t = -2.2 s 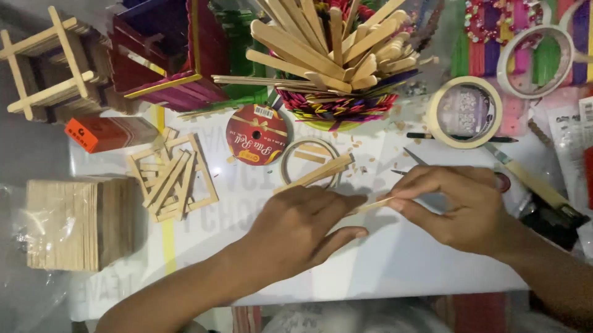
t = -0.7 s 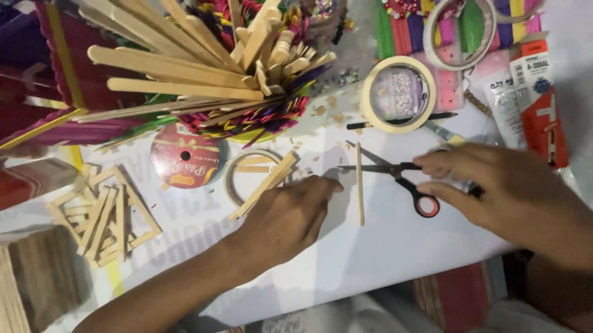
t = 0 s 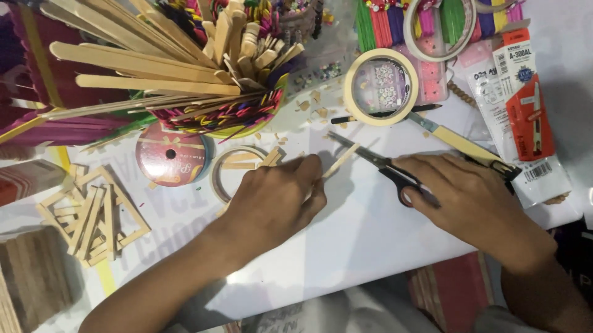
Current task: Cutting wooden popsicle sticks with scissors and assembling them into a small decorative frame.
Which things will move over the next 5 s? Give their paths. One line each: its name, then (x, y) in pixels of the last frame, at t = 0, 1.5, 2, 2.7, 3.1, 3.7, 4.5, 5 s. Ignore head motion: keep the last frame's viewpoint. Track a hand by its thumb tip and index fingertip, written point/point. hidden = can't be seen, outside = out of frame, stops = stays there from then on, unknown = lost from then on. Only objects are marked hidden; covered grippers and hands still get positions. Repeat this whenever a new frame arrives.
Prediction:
black and red scissors: (387, 168) (375, 201) (357, 192) (356, 205) (357, 201) (360, 198) (401, 173) (382, 166)
wooden popsicle stick: (337, 164) (327, 178) (321, 171) (329, 181) (330, 179) (331, 183) (291, 178) (269, 164)
left hand: (318, 189)/(309, 180) (302, 195)/(339, 174) (291, 192)/(338, 158) (320, 185)/(337, 190) (318, 183)/(337, 188) (321, 185)/(339, 193) (286, 199)/(287, 192) (256, 185)/(249, 168)
right hand: (407, 187)/(398, 161) (393, 257)/(367, 194) (373, 248)/(349, 181) (372, 272)/(351, 204) (369, 268)/(350, 201) (360, 255)/(353, 199) (402, 204)/(408, 158) (436, 177)/(394, 146)

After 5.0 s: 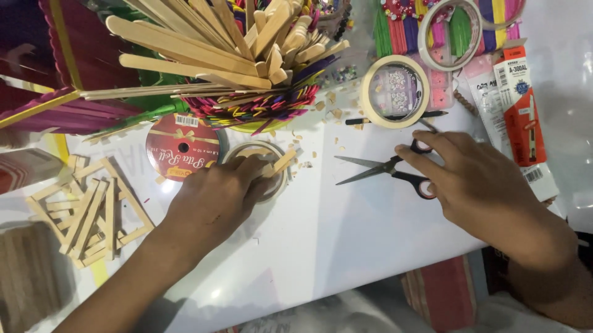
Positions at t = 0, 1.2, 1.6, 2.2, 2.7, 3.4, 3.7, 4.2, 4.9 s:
black and red scissors: (391, 167) (420, 141) (420, 141) (420, 141) (420, 141) (420, 141) (420, 141) (420, 141) (393, 170)
wooden popsicle stick: (281, 163) (338, 171) (338, 193) (339, 199) (337, 196) (330, 186) (328, 194) (323, 178) (308, 170)
trimmed wooden popsicle stick: hidden (346, 178) (343, 193) (339, 198) (347, 178) (329, 184) (327, 192) (323, 177) (308, 168)
left hand: (265, 184)/(258, 166) (341, 164)/(355, 157) (344, 176)/(356, 158) (346, 180)/(351, 175) (346, 180)/(354, 165) (332, 191)/(343, 173) (330, 189)/(346, 188) (321, 178)/(341, 184) (306, 147)/(326, 167)
right hand: (440, 180)/(402, 149) (341, 176)/(349, 142) (344, 188)/(350, 161) (348, 176)/(351, 156) (365, 164)/(366, 149) (336, 205)/(342, 195) (331, 219)/(337, 224) (328, 202)/(334, 206) (433, 195)/(406, 170)

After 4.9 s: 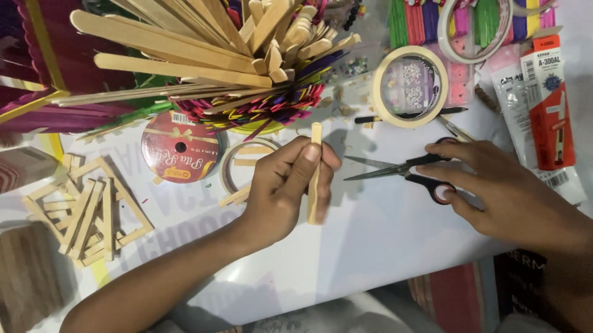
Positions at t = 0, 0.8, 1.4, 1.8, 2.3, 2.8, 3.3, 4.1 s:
black and red scissors: (406, 169) (428, 213) (404, 230) (401, 227) (400, 226) (400, 226) (397, 228) (408, 185)
wooden popsicle stick: (315, 173) (358, 196) (371, 205) (371, 203) (370, 202) (371, 202) (374, 210) (344, 221)
trimmed wooden popsicle stick: (315, 173) (358, 196) (371, 205) (371, 203) (370, 202) (371, 202) (374, 210) (344, 221)
left hand: (313, 149)/(335, 170) (346, 204)/(371, 200) (360, 216)/(383, 210) (359, 213)/(378, 212) (357, 214)/(362, 216) (359, 212)/(384, 210) (357, 218)/(372, 225) (323, 229)/(348, 219)
right hand: (448, 196)/(420, 169) (418, 264)/(426, 198) (413, 289)/(396, 220) (410, 286)/(389, 219) (404, 284)/(391, 214) (401, 282)/(391, 211) (406, 290)/(388, 220) (429, 214)/(434, 200)

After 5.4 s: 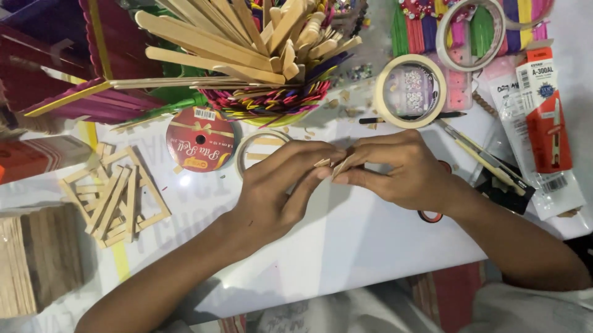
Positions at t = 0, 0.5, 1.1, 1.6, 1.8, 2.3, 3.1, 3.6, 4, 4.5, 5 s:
wooden popsicle stick: (322, 164) (332, 170) (332, 182) (335, 185) (341, 186) (342, 191) (350, 191) (351, 201) (344, 199) (347, 198) (349, 188)
left hand: (323, 170)/(337, 155) (328, 181)/(337, 159) (333, 186)/(332, 170) (334, 189)/(332, 178) (337, 192)/(338, 178) (337, 189)/(337, 179) (331, 181)/(336, 181) (349, 217)/(352, 223) (346, 217)/(357, 218) (347, 213)/(359, 213) (325, 186)/(333, 181)
right hand: (335, 177)/(335, 172) (336, 177)/(340, 173) (345, 201)/(350, 172) (338, 184)/(339, 176) (339, 195)/(347, 170) (337, 193)/(338, 181) (341, 198)/(344, 180) (353, 197)/(356, 175) (349, 192)/(333, 165) (352, 176)/(343, 178) (345, 186)/(334, 176)

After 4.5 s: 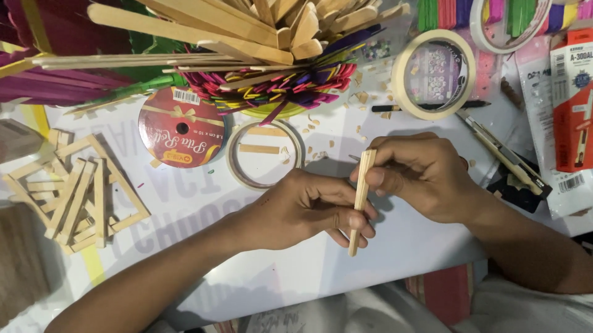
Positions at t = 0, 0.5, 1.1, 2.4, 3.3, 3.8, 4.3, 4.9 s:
wooden popsicle stick: (360, 202) (364, 191) (359, 193) (363, 187) (356, 188) (344, 173) (341, 171) (332, 163)
narrow trimmed wooden stick: hidden hidden hidden hidden hidden (376, 166) (366, 174) (343, 169)
left hand: (363, 221)/(374, 218) (336, 188)/(345, 180) (332, 177)/(344, 178) (354, 207)/(358, 195) (353, 196)/(368, 201) (345, 179)/(367, 177) (342, 177)/(362, 166) (331, 171)/(348, 179)
right hand: (368, 176)/(355, 177) (360, 189)/(347, 176) (352, 200)/(342, 176) (368, 188)/(352, 161) (367, 177)/(353, 157) (382, 152)/(377, 129) (365, 159)/(367, 130) (354, 171)/(350, 139)

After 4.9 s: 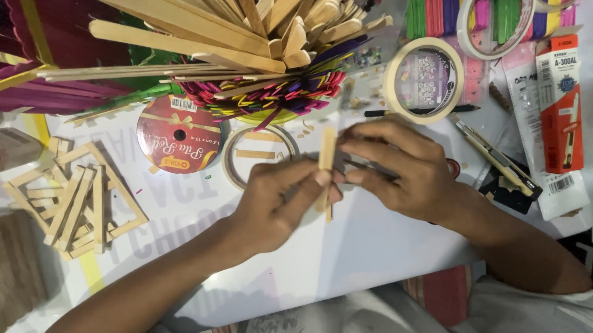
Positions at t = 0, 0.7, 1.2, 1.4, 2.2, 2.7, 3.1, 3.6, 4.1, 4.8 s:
black and red scissors: (445, 169) (445, 169) (445, 169) (445, 169) (445, 169) (445, 169) (445, 169) (445, 169) (402, 181) (433, 239)
wooden popsicle stick: (325, 166) (347, 209) (345, 206) (345, 209) (381, 223) (374, 226) (392, 226) (387, 194) (339, 197) (367, 227)
left hand: (324, 175)/(341, 182) (331, 196)/(333, 199) (335, 201)/(319, 198) (334, 223)/(333, 222) (355, 224)/(353, 242) (374, 226)/(387, 250) (399, 225)/(418, 239) (371, 203)/(374, 221) (328, 202)/(344, 227) (348, 235)/(375, 219)
right hand: (347, 174)/(342, 144) (345, 207)/(330, 198) (339, 212)/(328, 187) (342, 216)/(337, 202) (367, 239)/(373, 217) (388, 231)/(383, 204) (418, 206)/(412, 183) (406, 228)/(401, 149) (435, 210)/(413, 181) (422, 286)/(429, 216)

